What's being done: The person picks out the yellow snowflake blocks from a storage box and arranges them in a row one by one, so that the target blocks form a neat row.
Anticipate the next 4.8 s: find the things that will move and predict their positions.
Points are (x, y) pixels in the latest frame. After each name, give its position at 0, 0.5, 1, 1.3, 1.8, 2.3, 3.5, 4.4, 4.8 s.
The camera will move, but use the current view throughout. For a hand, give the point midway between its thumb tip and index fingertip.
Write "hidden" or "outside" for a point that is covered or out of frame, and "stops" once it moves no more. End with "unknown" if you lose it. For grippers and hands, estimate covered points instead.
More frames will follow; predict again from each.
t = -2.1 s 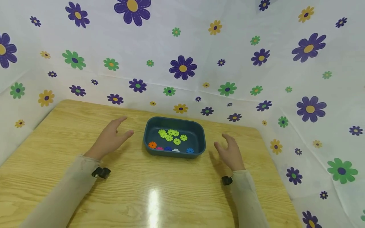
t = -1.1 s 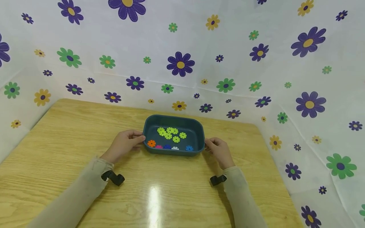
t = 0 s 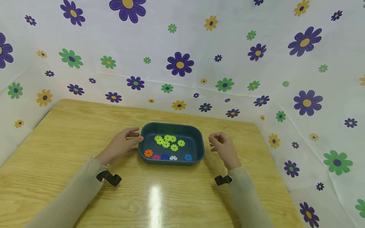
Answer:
yellow snowflake block: (181, 143) (181, 143) (178, 143) (176, 145) (177, 141) (209, 140) (210, 147) stops
yellow snowflake block: (175, 148) (175, 148) (175, 148) (175, 148) (175, 148) (175, 148) (175, 148) (175, 148) (160, 151)
right hand: (208, 137) (182, 136) (181, 140) (179, 142) (181, 137) (211, 136) (211, 137) (175, 142) (173, 147)

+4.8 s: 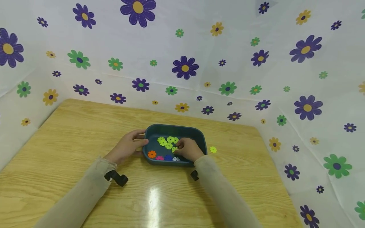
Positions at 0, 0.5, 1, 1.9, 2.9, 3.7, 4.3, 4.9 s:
yellow snowflake block: (175, 149) (175, 147) (204, 135) (221, 149) stops
right hand: (176, 148) (178, 144) (207, 134) (222, 147) (220, 146) (192, 134) (171, 141) (168, 146)

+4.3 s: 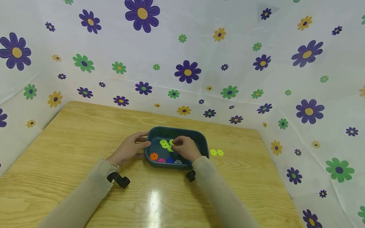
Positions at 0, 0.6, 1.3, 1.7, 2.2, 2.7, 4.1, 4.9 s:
yellow snowflake block: (171, 148) (169, 149) (169, 150) (168, 151) (168, 148) (177, 145) (215, 148) (229, 153)
right hand: (173, 144) (170, 148) (170, 149) (171, 147) (172, 145) (180, 142) (217, 144) (230, 150)

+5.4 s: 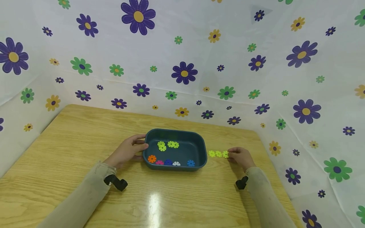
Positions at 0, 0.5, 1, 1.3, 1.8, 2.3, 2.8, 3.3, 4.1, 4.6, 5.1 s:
right hand: (227, 152) (227, 152) (227, 151) (227, 147) (216, 139) (200, 136) (186, 136) (180, 140) (177, 144) (176, 147) (175, 150)

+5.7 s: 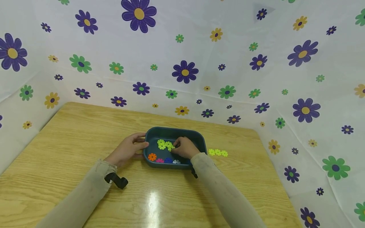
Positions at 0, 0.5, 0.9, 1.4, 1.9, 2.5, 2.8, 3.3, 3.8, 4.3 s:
yellow snowflake block: (171, 148) (171, 148) (171, 149) (172, 147) (187, 141) (228, 147) (232, 153) stops
right hand: (173, 148) (174, 148) (174, 148) (176, 144) (190, 138) (229, 144) (233, 150) (232, 151) (232, 150) (224, 137)

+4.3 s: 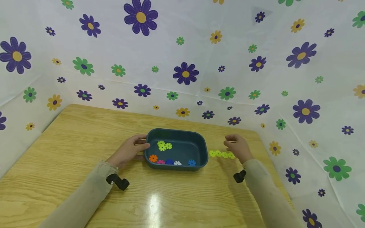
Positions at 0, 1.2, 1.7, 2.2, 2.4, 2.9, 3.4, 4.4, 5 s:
yellow snowflake block: (168, 146) (168, 146) (168, 146) (168, 147) (167, 148) (167, 150) (165, 150) (167, 143) (221, 140)
right hand: (224, 139) (174, 142) (171, 144) (169, 147) (168, 147) (169, 148) (168, 146) (171, 139) (222, 136)

